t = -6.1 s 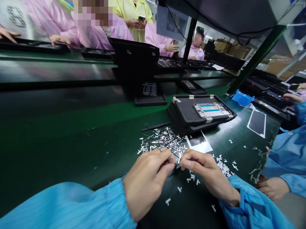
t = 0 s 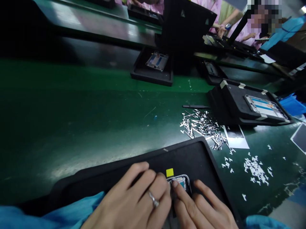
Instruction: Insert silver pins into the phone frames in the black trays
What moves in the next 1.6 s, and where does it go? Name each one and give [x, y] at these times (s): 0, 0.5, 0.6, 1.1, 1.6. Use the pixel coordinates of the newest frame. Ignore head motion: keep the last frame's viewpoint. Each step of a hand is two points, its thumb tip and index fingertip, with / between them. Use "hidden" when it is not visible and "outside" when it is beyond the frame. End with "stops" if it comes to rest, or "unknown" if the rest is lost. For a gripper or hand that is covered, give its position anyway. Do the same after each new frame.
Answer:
left hand: [157, 192]/[167, 189] [149, 191]/[165, 183] [148, 189]/[166, 186] [144, 181]/[152, 191] [148, 176]/[145, 184]
right hand: [186, 212]/[176, 205] [186, 209]/[175, 203] [184, 209]/[175, 204] [178, 210]/[172, 202] [174, 210]/[169, 204]

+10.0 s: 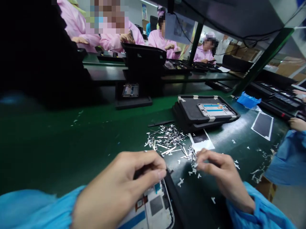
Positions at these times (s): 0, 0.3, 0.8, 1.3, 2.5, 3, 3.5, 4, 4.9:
thin silver pin: [169, 172] hidden hidden hidden hidden hidden hidden hidden [135, 184]
left hand: [166, 169]/[159, 186] [130, 181]/[123, 202] [142, 180]/[140, 193] [140, 181]/[143, 191] [128, 178]/[138, 193] [128, 180]/[138, 194] [137, 182]/[146, 180] [125, 191]/[139, 194] [118, 185]/[125, 198]
right hand: [200, 165]/[201, 171] [225, 166]/[226, 167] [179, 196]/[167, 192] [157, 208]/[150, 207] [154, 201]/[148, 204] [154, 200]/[149, 203] [154, 195]/[150, 201] [154, 195]/[147, 201] [145, 198]/[141, 203]

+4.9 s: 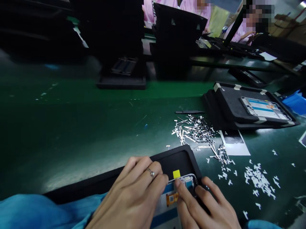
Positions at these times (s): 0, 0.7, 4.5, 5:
right hand: [190, 208]/[178, 205] [186, 207]/[176, 206] [238, 165]/[232, 167] [221, 159]/[223, 165]

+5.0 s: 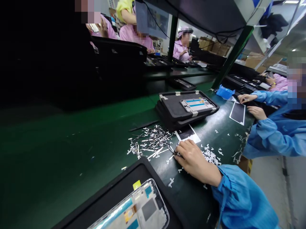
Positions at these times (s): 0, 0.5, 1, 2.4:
thin silver pin: [173, 151] [171, 153] [173, 150] [172, 145]
right hand: [176, 155]/[178, 159] [178, 153]/[175, 156] [178, 152]/[176, 154] [176, 147]/[170, 145]

